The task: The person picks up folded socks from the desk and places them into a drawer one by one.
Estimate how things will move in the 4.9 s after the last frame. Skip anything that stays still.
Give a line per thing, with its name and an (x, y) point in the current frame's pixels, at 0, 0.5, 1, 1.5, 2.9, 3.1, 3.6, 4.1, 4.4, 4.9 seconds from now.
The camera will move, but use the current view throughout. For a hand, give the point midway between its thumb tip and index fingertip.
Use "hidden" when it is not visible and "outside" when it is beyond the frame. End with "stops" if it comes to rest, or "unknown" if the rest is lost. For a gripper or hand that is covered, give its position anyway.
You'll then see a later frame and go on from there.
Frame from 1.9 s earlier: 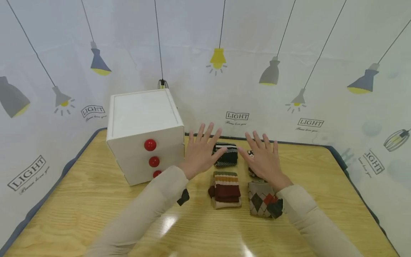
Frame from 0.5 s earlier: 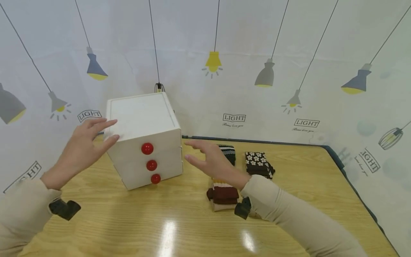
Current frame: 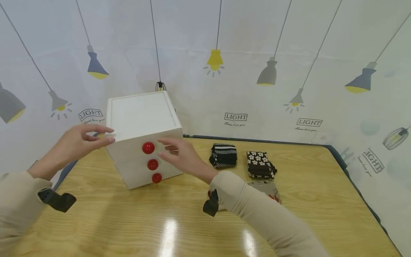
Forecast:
white drawer with red knob: (146, 147) (146, 147) (146, 148) (147, 154) (148, 175) stops
beige argyle folded socks: (268, 190) (268, 190) (268, 190) (268, 190) (268, 190) (268, 190) (268, 190) (268, 190) (268, 190) (260, 200)
right hand: (161, 146) (151, 148) (151, 149) (154, 166) (163, 202) (180, 202) (252, 184) (274, 183) (271, 184) (268, 186)

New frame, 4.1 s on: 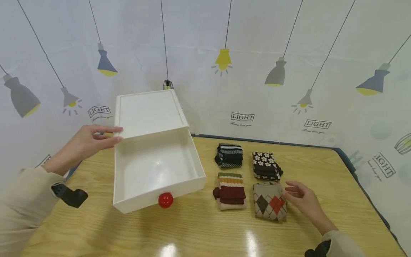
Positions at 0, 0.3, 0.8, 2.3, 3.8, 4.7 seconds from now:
beige argyle folded socks: (270, 201) (270, 201) (269, 202) (269, 202) (179, 143) (141, 173)
right hand: (280, 184) (276, 186) (274, 188) (275, 187) (188, 127) (149, 157)

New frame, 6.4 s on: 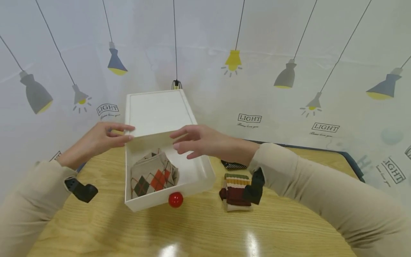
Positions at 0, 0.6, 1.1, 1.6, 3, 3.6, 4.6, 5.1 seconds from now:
maroon folded socks with green and yellow stripes: (237, 192) (237, 192) (237, 192) (237, 192) (239, 190) (239, 192) (248, 185) (247, 159)
right hand: (176, 142) (235, 149) (247, 172) (245, 176) (243, 183) (243, 183) (252, 171) (252, 142)

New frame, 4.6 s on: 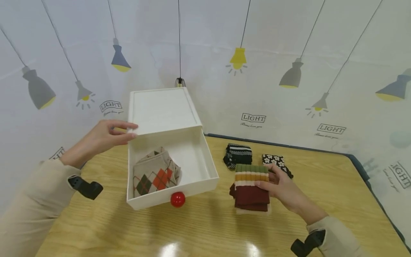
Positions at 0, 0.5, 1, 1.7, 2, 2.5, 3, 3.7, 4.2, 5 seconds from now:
maroon folded socks with green and yellow stripes: (251, 188) (251, 161) (217, 147) (185, 153) (182, 159) (180, 162) (180, 162) (189, 158) stops
right hand: (255, 172) (256, 143) (224, 132) (194, 138) (190, 144) (187, 149) (187, 149) (189, 135) (195, 135) (192, 202)

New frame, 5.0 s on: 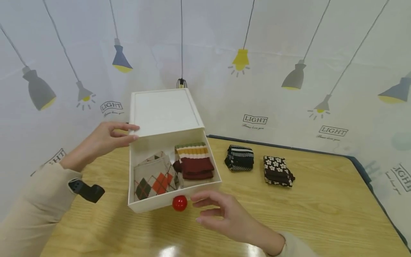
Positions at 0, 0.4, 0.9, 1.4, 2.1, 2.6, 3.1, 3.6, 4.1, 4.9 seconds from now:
white drawer with red knob: (173, 173) (173, 173) (173, 173) (172, 167) (169, 153) (168, 148) (168, 145) stops
right hand: (195, 205) (187, 206) (183, 202) (181, 190) (176, 162) (174, 151) (174, 145) (179, 148) (173, 160) (176, 180)

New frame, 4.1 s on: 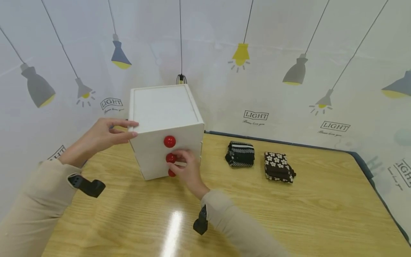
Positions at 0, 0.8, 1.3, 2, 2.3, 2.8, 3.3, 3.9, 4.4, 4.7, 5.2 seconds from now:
white drawer with red knob: (169, 158) (171, 167) (173, 178) (175, 185) stops
right hand: (172, 157) (176, 176) (180, 198) (183, 211) (184, 215) (195, 216) (257, 175) (279, 158) (282, 159) (281, 161) (283, 163)

